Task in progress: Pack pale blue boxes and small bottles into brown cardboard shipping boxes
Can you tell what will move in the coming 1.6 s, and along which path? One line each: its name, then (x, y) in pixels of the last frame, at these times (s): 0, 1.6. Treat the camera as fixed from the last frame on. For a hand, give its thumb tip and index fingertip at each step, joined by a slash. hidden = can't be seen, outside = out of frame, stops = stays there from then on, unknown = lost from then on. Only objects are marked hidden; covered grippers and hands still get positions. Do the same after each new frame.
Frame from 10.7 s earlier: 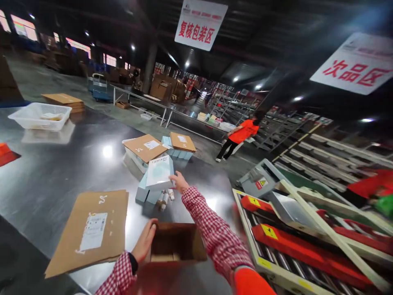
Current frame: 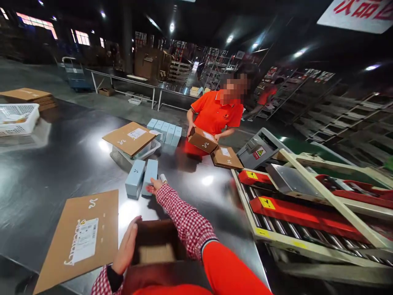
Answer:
brown cardboard shipping box: (157, 244) (168, 244)
pale blue box: (150, 177) (165, 236)
left hand: (135, 224)/(140, 219) (143, 224)/(148, 224)
right hand: (149, 177)/(148, 181) (167, 187)/(166, 189)

